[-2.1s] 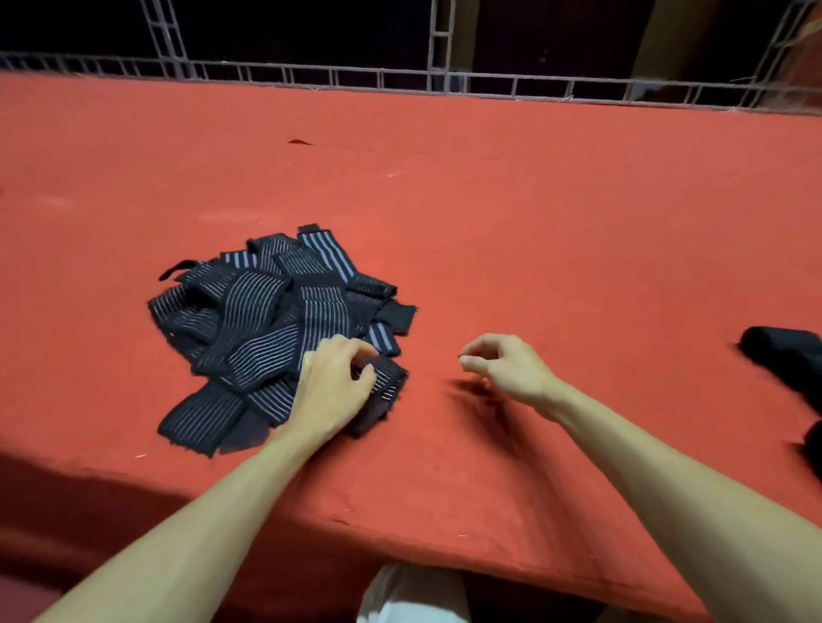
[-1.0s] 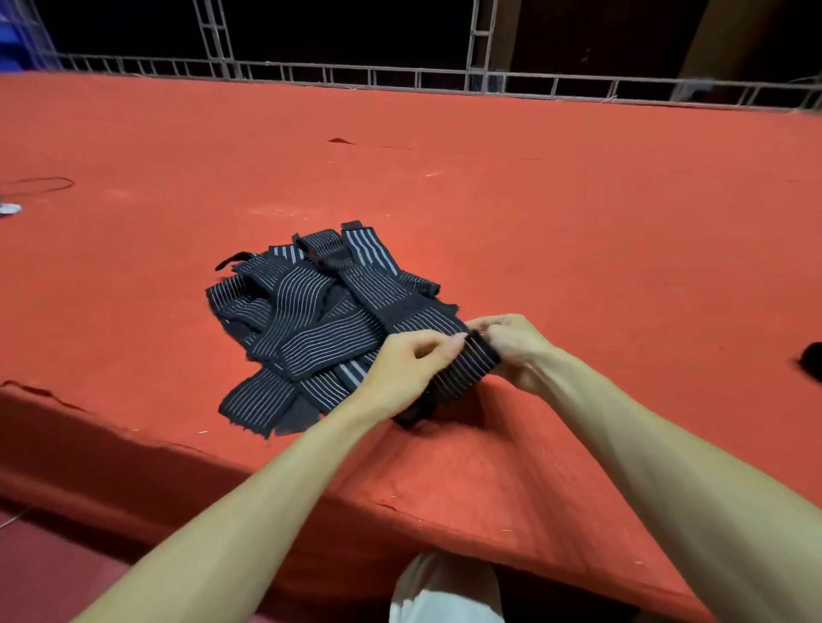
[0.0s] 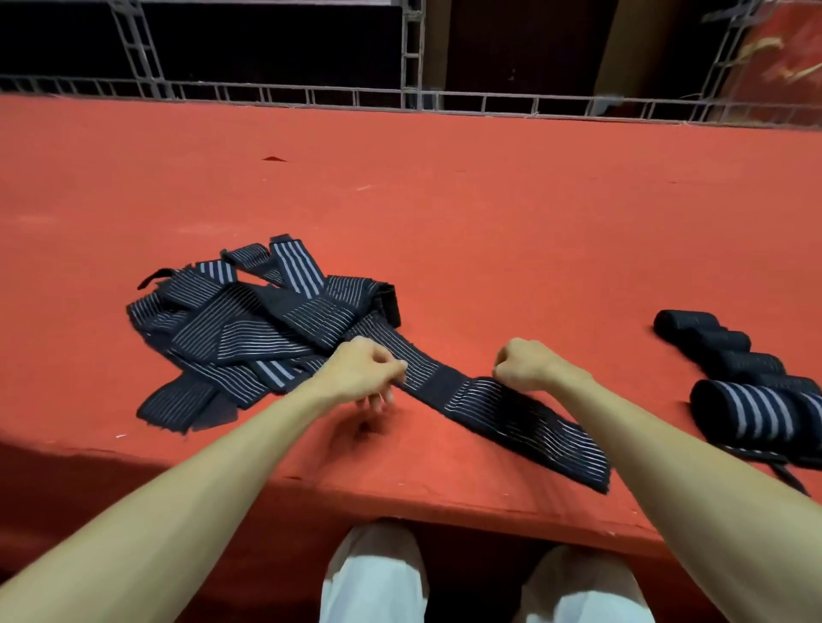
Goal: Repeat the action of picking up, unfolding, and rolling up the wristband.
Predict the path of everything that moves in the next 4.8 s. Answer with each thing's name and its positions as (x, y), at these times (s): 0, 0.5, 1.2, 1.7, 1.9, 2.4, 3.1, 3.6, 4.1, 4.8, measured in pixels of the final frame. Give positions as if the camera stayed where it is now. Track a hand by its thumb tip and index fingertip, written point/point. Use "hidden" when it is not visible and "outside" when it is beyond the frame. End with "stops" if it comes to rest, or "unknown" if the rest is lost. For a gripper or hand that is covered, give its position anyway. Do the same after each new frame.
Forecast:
black thin-striped wristband: (441, 385) (395, 376) (455, 375) (452, 392) (545, 375) (675, 386) (539, 448) stops
black thin-striped wristband: (315, 319) (315, 319) (315, 319) (315, 319) (315, 319) (315, 319) (315, 319) (315, 319) (315, 315) (388, 318)
left hand: (403, 362)/(400, 383) (324, 340)/(330, 328) (335, 339)/(336, 325) (411, 363)/(421, 297) (503, 346)/(509, 324) (613, 329)/(604, 325) (520, 402)/(500, 390) (422, 371)/(432, 362) (337, 339)/(329, 331) (387, 335)/(382, 288)
right hand: (504, 372)/(499, 381) (365, 335)/(359, 330) (384, 342)/(395, 322) (431, 285)/(428, 274) (514, 216)/(502, 207) (609, 194)/(609, 217) (519, 343)/(523, 343) (479, 324)/(478, 320) (373, 315)/(383, 305) (430, 319)/(428, 317)

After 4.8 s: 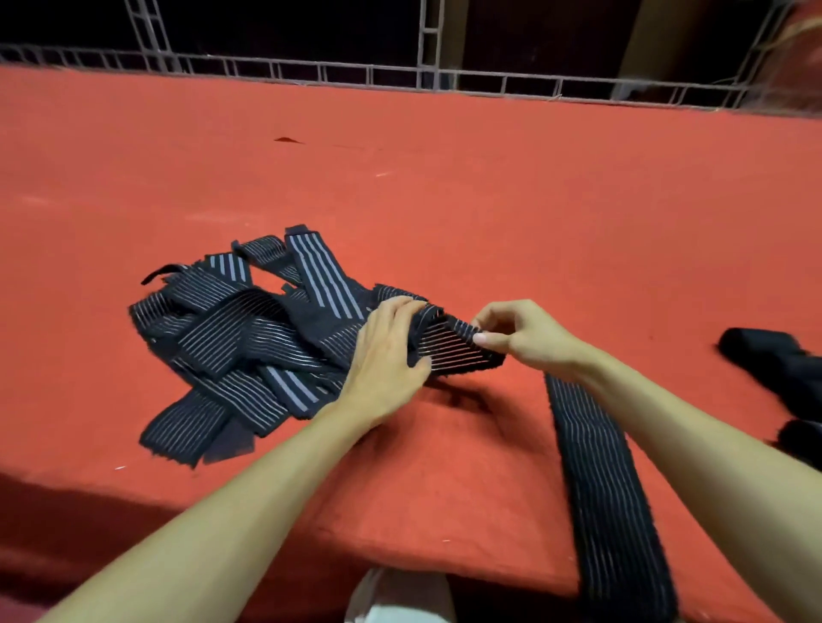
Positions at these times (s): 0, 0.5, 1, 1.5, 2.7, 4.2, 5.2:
black thin-striped wristband: (430, 340) (478, 421) (469, 395) (478, 310) (468, 255) (441, 468) (521, 419)
left hand: (426, 357)/(421, 302) (496, 398)/(478, 396) (448, 391)/(439, 383) (450, 309)/(443, 299) (462, 271)/(462, 260) (374, 412)/(423, 382) (537, 406)/(552, 366)
right hand: (476, 340)/(475, 340) (585, 331)/(577, 330) (598, 320)/(580, 319) (640, 241)/(634, 235) (609, 235)/(631, 206) (429, 450)/(433, 429) (575, 296)/(564, 280)

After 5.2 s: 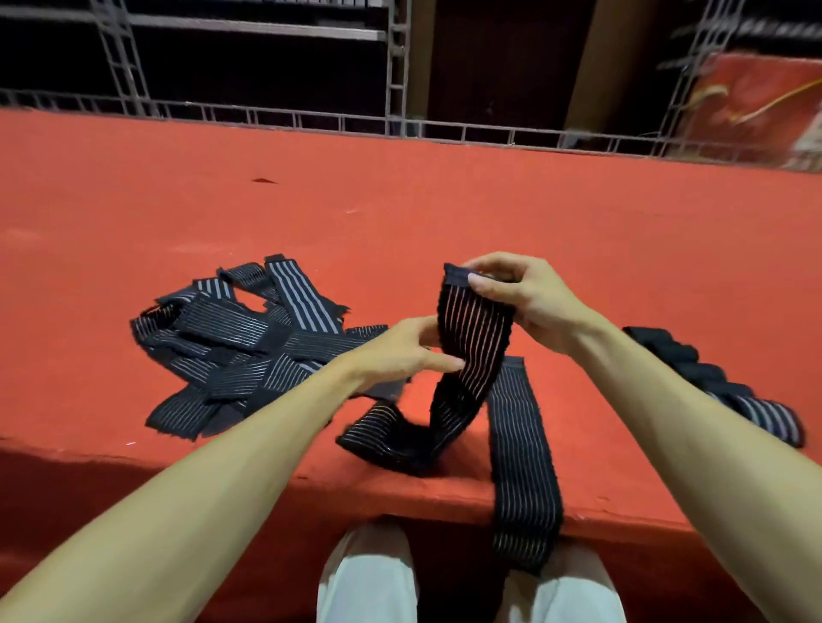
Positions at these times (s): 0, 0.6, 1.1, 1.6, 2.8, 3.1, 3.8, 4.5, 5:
black thin-striped wristband: (523, 462) (523, 462) (523, 462) (523, 462) (518, 452) (533, 425) (472, 465) (458, 449) (457, 451)
black thin-striped wristband: (456, 392) (475, 388) (448, 431) (445, 450) (429, 459) (429, 459) (429, 459) (429, 459) (416, 473)
left hand: (454, 366)/(466, 340) (474, 350)/(478, 359) (451, 406)/(444, 412) (447, 399)/(437, 378) (511, 412)/(495, 391) (531, 418)/(511, 408) (491, 455)/(482, 444) (439, 352)/(438, 352) (439, 350)/(432, 344)
right hand: (466, 284)/(460, 275) (500, 226)/(498, 259) (462, 341)/(467, 341) (466, 352)/(469, 353) (526, 350)/(529, 353) (547, 318)/(549, 319) (499, 352)/(505, 345) (464, 355)/(469, 353) (462, 359)/(466, 355)

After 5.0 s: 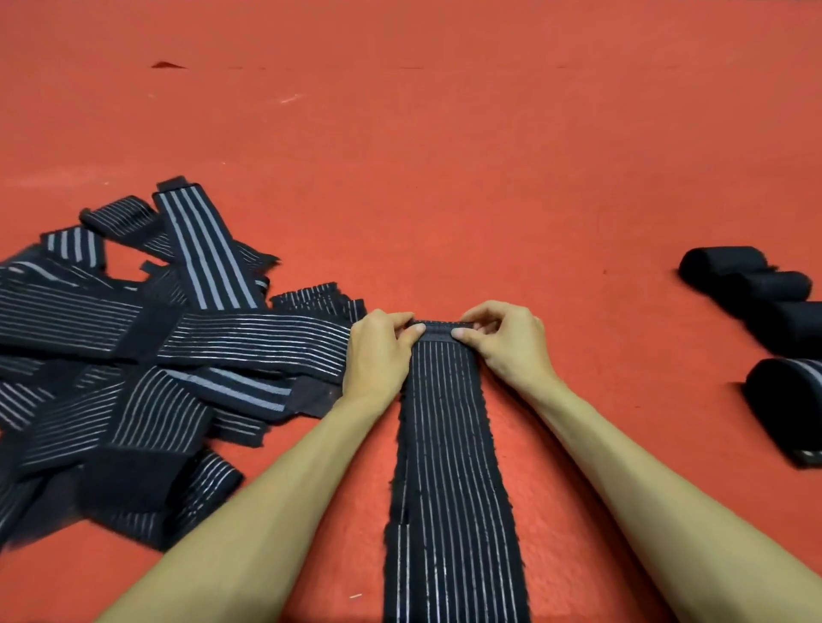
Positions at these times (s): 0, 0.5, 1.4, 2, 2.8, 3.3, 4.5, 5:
black thin-striped wristband: (456, 475) (460, 492) hidden (489, 574) (491, 572) (492, 579) (491, 557) (485, 565)
black thin-striped wristband: (399, 501) (398, 502) outside (460, 528) (458, 518) (458, 520) (459, 502) (456, 503)
left hand: (418, 319)/(408, 307) (424, 326)/(420, 321) (544, 385)/(545, 380) (453, 382)/(460, 369) (443, 386)/(450, 376) (466, 398)/(458, 373) (459, 393)/(452, 362) (452, 391)/(442, 379)
right hand: (454, 330)/(459, 323) (458, 331)/(463, 329) (596, 392)/(615, 402) (472, 361)/(465, 384) (470, 382)/(475, 380) (468, 386)/(469, 377) (473, 399)/(486, 388) (492, 373)/(478, 368)

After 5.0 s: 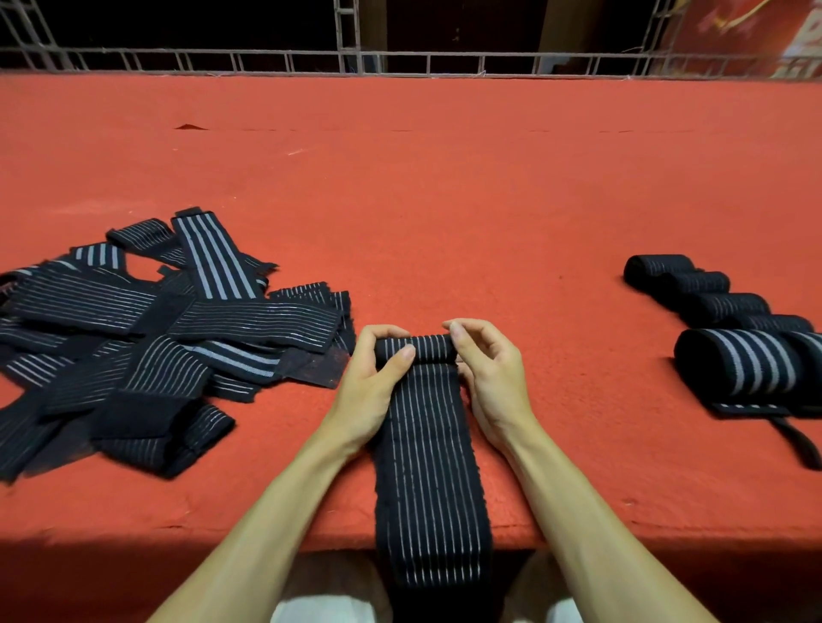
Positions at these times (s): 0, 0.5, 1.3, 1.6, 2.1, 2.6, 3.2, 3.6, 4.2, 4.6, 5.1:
black thin-striped wristband: (432, 450) (439, 449) (436, 440) (444, 435) (440, 414) (438, 409) (431, 392) (423, 374) (435, 368) (428, 357) (563, 313)
black thin-striped wristband: (421, 450) (426, 449) (418, 441) (420, 432) (423, 410) (422, 403) (423, 385) (420, 371) (435, 368) (428, 357) (563, 313)
left hand: (417, 345)/(409, 337) (421, 367)/(420, 330) (414, 360)/(410, 335) (424, 354)/(420, 334) (422, 346)/(410, 334) (433, 374)/(425, 342) (426, 367)/(416, 337) (411, 381)/(416, 349) (423, 346)/(419, 337) (417, 373)/(416, 331) (514, 325)/(509, 301)
right hand: (447, 325)/(439, 329) (429, 354)/(429, 341) (436, 324)/(421, 339) (428, 351)/(431, 338) (429, 357)/(429, 324) (445, 333)/(434, 333) (444, 341)/(439, 326) (438, 335)/(428, 336) (451, 345)/(441, 331) (443, 351)/(440, 335) (554, 317)/(541, 304)

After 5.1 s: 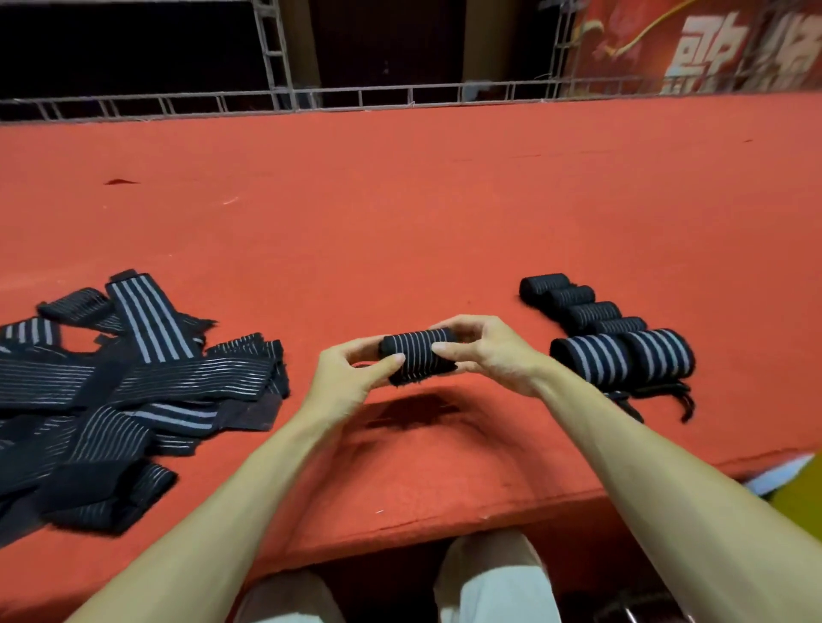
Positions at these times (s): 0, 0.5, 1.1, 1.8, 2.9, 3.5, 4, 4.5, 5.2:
black thin-striped wristband: (417, 353) (528, 317) (546, 328) (533, 332) stops
black thin-striped wristband: (417, 353) (528, 317) (546, 328) (533, 332) stops
black thin-striped wristband: (98, 383) (98, 383) (98, 383) (98, 383) (134, 359) (169, 380) (172, 379) (162, 381) (163, 383)
black wristband with wide gray stripes: (176, 416) (176, 416) (176, 416) (176, 416) (224, 402) (274, 412) (285, 415) (282, 427) (277, 399)
left hand: (404, 359)/(398, 340) (512, 321)/(511, 316) (511, 326)/(500, 320) (196, 403)/(208, 389) (220, 401)/(212, 352) (267, 406)/(264, 365) (281, 397)/(279, 365) (297, 347)/(288, 346) (176, 373)/(183, 367)
right hand: (434, 348)/(428, 337) (577, 282)/(574, 285) (547, 292)/(540, 291) (280, 367)/(278, 371) (291, 321)/(301, 336) (308, 332)/(322, 342) (292, 355)/(301, 356) (304, 403)/(288, 390) (323, 374)/(313, 381)

